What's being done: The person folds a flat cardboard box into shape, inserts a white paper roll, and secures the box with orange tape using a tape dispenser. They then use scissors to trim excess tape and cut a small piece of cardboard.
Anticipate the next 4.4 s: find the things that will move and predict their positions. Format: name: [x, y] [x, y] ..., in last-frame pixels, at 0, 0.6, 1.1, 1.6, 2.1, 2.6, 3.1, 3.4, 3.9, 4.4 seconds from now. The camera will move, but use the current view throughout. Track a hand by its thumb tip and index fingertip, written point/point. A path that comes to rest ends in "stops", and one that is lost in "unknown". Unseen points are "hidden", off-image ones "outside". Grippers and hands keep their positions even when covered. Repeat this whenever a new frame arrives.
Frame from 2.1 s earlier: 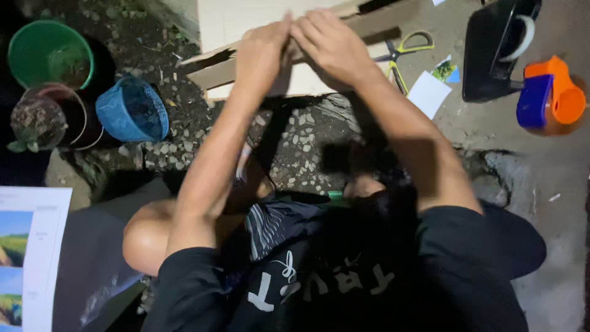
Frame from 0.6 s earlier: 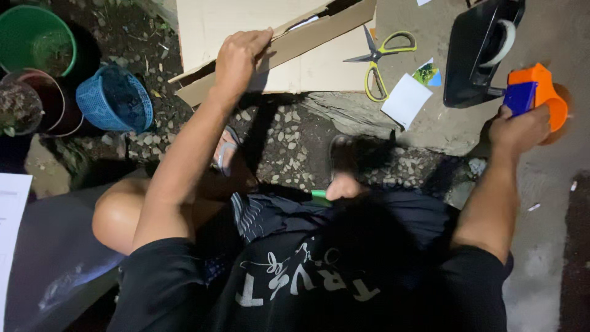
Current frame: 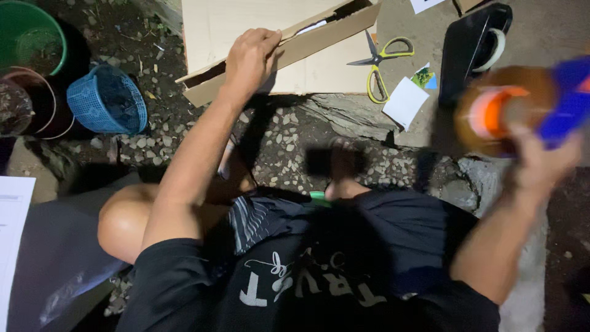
long folded cardboard box: [286, 50] [278, 47] [271, 54] [269, 52] [269, 65] [272, 61] [273, 50] [273, 53] [278, 44] [279, 47]
orange and blue tape dispenser: [525, 109] [303, 55] [297, 45] [291, 50] [289, 56] [290, 57] [291, 59] [291, 57] [295, 50] [296, 54]
left hand: [279, 49]/[280, 35] [277, 48]/[282, 37] outside/[289, 10] [283, 9]/[285, 18] [277, 16]/[276, 23] [274, 25]/[267, 9] [274, 62]/[276, 36] [267, 50]/[271, 30] [272, 40]/[276, 23] [271, 46]/[273, 19]
right hand: [512, 129]/[539, 109] [306, 76]/[323, 65] [300, 70]/[323, 56] [296, 74]/[320, 59] [292, 76]/[316, 69] [292, 77]/[317, 70] [292, 79]/[316, 70] [293, 77]/[307, 74] [289, 63]/[320, 49] [291, 68]/[320, 52]

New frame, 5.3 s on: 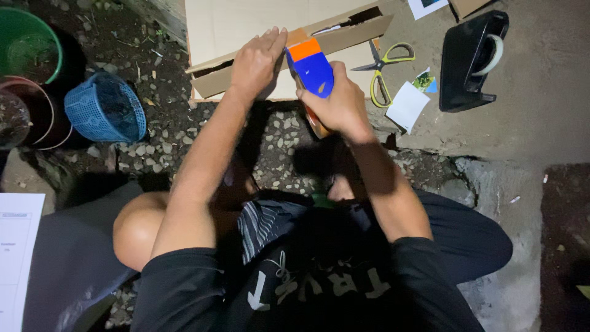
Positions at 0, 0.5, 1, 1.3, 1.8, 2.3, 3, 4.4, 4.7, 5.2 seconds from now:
long folded cardboard box: [288, 50] [288, 53] [289, 53] [288, 54] [288, 53] [290, 53] [297, 75] [331, 110] [328, 113] [340, 100]
orange and blue tape dispenser: [312, 77] [309, 83] [309, 81] [309, 80] [308, 81] [311, 85] [330, 104] [423, 158] [433, 152] [419, 149]
left hand: [269, 54]/[282, 30] [270, 55]/[282, 31] [298, 49]/[294, 32] [304, 45]/[300, 34] [303, 46]/[300, 36] [303, 54]/[285, 41] [302, 70]/[300, 43] [332, 112]/[334, 68] [324, 111]/[337, 80] [320, 100]/[339, 98]
right hand: [300, 93]/[327, 68] [299, 93]/[326, 79] [297, 90]/[324, 76] [296, 92]/[322, 79] [296, 92]/[322, 79] [299, 98]/[323, 83] [325, 123]/[336, 89] [415, 192]/[429, 135] [426, 187]/[442, 134] [399, 175]/[419, 127]

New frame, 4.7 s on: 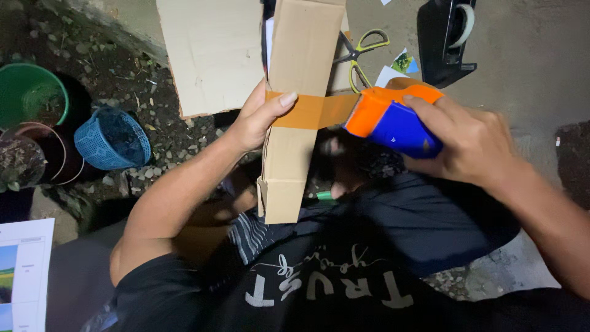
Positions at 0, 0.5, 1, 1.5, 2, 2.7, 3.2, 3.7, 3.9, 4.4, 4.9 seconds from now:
long folded cardboard box: [297, 101] [310, 88] [307, 78] [306, 78] [317, 74] [276, 65] [279, 53] [331, 74] [329, 82] [305, 79] [293, 76]
orange and blue tape dispenser: [395, 118] [374, 116] [364, 117] [373, 123] [363, 112] [323, 30] stops
left hand: [290, 99]/[302, 68] [289, 90]/[311, 86] [321, 126]/[300, 51] [305, 121]/[298, 48] [308, 127]/[301, 60] [275, 87]/[269, 26] [299, 69]/[257, 22] [301, 108]/[295, 54] [294, 89]/[290, 38] [289, 101]/[280, 50] [297, 94]/[283, 50]
right hand: [407, 159]/[409, 102] [376, 150]/[381, 97] [368, 153]/[374, 102] [385, 163]/[385, 107] [368, 148]/[371, 98] [311, 49]/[316, 22] [325, 87]/[338, 34] [328, 88]/[318, 66] [333, 107]/[312, 90] [316, 114]/[306, 99] [301, 134]/[313, 72]

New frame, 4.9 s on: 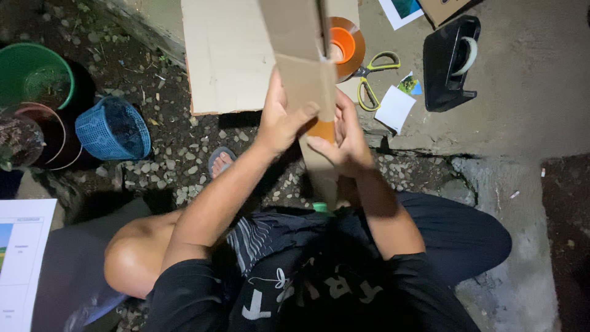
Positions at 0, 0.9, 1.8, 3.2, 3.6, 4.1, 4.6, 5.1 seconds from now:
long folded cardboard box: [309, 88] [297, 45] [265, 77] [190, 56] [283, 83] [307, 74] [250, 58] [200, 59]
yellow-handled scissors: [363, 72] [363, 72] [370, 79] [457, 63] [386, 96] [375, 97] [399, 69] [380, 146]
left hand: [313, 104]/[302, 63] [300, 72]/[309, 56] [252, 73]/[276, 63] [247, 90]/[231, 30] [293, 103]/[270, 90] [280, 82]/[261, 45] [279, 95]/[274, 63] [247, 102]/[240, 71]
right hand: [310, 142]/[327, 86] [323, 113]/[323, 88] [380, 93]/[380, 81] [426, 97]/[415, 74] [346, 137]/[340, 117] [319, 147]/[326, 107] [385, 101]/[366, 72] [362, 183]/[381, 143]

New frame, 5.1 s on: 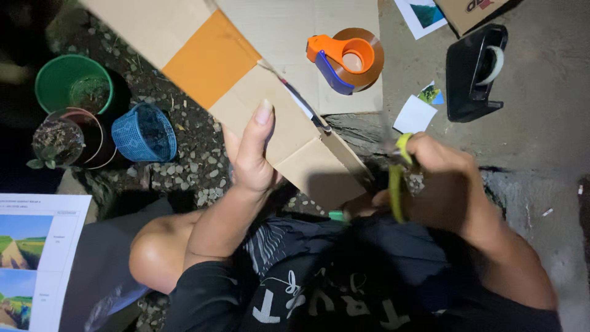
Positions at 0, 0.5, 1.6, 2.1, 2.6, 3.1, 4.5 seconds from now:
long folded cardboard box: [221, 69] [213, 69] [226, 66] [175, 96] [181, 133] [219, 129] [195, 96]
yellow-handled scissors: [398, 157] [395, 132] [377, 148] [347, 164] [326, 195] [391, 163] [525, 142]
white paper shipping label: [414, 115] [414, 115] [414, 115] [414, 115] [414, 115] [414, 115] [392, 142]
left hand: [265, 111]/[259, 80] [298, 124]/[277, 98] [256, 98]/[266, 77] [233, 131]/[242, 106] [205, 150]/[219, 123] [234, 146]/[253, 123] [237, 135]/[251, 111]
right hand: [379, 194]/[400, 153] [359, 167]/[347, 124] [357, 176]/[391, 147] [340, 193]/[367, 160] [327, 224]/[345, 189] [386, 167]/[394, 158] [438, 172]/[426, 135]

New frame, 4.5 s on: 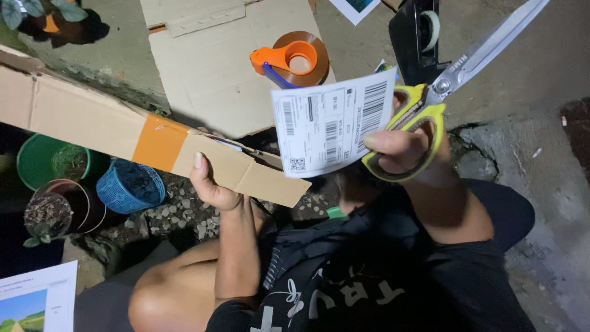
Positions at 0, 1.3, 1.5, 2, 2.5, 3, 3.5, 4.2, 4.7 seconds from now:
long folded cardboard box: [143, 134] [144, 117] [151, 109] [149, 121] [162, 125] [117, 149] [157, 128] [171, 129] [162, 143]
yellow-handled scissors: [441, 89] [327, 46] [290, 114] [305, 192] [304, 194] [357, 128] [359, 86] [361, 93] [293, 165]
white paper shipping label: [334, 124] [259, 83] [230, 71] [234, 137] [247, 154] [237, 151] [281, 105] [315, 76] [315, 76]
left hand: [195, 158]/[204, 133] [215, 150]/[219, 128] [211, 139]/[215, 120] [210, 153]/[223, 136] [228, 174]/[220, 139] [208, 170]/[197, 146] [222, 157]/[214, 136] [206, 149]/[210, 128] [204, 154]/[200, 135]
right hand: [374, 140]/[354, 109] [301, 96]/[303, 67] [274, 95]/[277, 73] [301, 168]/[307, 149] [301, 176]/[298, 153] [311, 113]/[333, 95] [324, 108]/[335, 104] [355, 113]/[366, 103] [291, 201]/[312, 160]

